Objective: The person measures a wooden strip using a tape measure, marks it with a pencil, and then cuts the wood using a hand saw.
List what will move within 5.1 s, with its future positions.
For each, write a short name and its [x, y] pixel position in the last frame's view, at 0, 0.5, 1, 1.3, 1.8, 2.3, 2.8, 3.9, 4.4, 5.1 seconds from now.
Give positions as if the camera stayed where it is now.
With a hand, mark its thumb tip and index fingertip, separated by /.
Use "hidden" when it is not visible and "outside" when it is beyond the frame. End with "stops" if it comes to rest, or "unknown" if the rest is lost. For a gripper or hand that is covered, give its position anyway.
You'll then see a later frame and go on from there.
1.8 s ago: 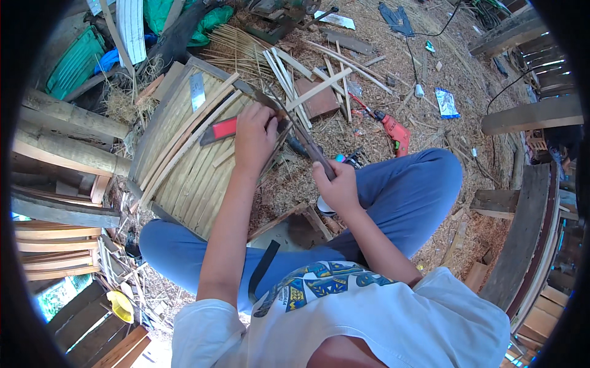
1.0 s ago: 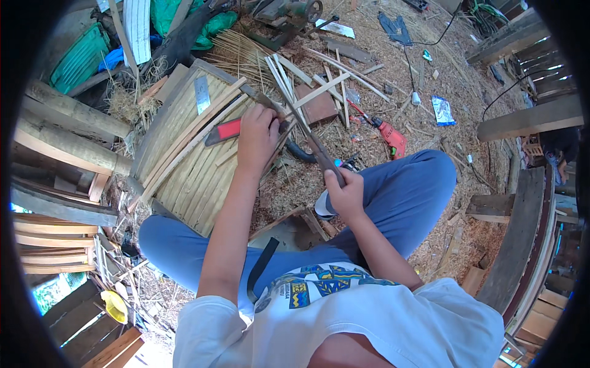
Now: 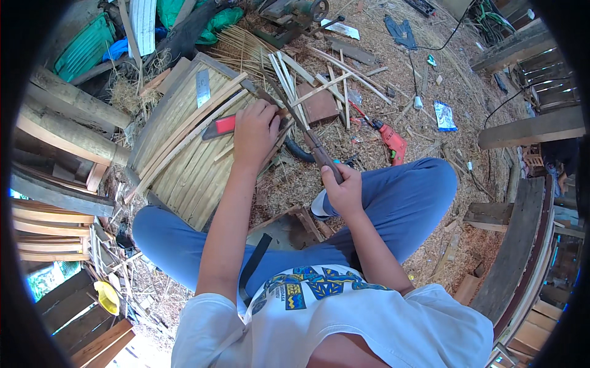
right hand: [323, 165]/[324, 178] [325, 163]/[325, 176] [323, 164]/[325, 177] [322, 165]/[325, 178] [322, 169]/[324, 182] [324, 172]/[325, 184] [326, 176]/[328, 188] [323, 171]/[326, 183] [324, 173]/[327, 185] [328, 176]/[329, 186]

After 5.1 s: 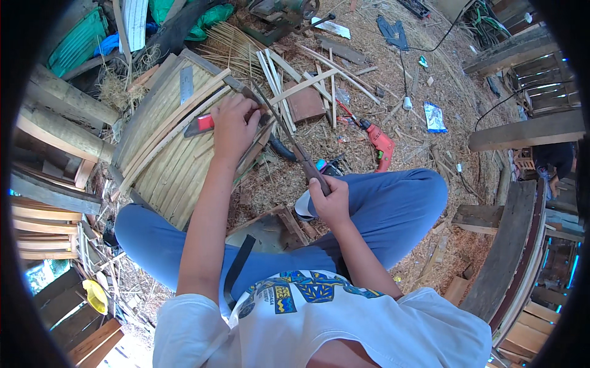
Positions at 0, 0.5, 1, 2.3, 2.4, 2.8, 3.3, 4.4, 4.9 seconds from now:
hand saw with brown wooden handle: [295, 146] [295, 147] [293, 143] [294, 143] [294, 145] [294, 146] [291, 142] [293, 144] [290, 135]
right hand: [310, 176]/[311, 187] [309, 175]/[312, 187] [309, 174]/[310, 184] [310, 173]/[311, 185] [310, 174]/[311, 186] [309, 174]/[311, 185] [307, 173]/[310, 186] [307, 169]/[309, 180] [301, 166]/[305, 176]

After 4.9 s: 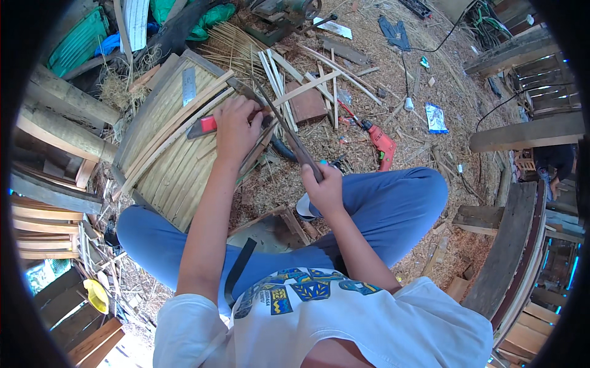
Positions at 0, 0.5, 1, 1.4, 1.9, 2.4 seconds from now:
hand saw with brown wooden handle: [291, 136] [288, 134] [296, 150] [290, 136] [295, 149] [289, 135]
right hand: [303, 167]/[306, 177] [300, 164]/[302, 175] [307, 175]/[312, 188] [303, 166]/[306, 179] [306, 174]/[309, 187] [302, 165]/[299, 171]

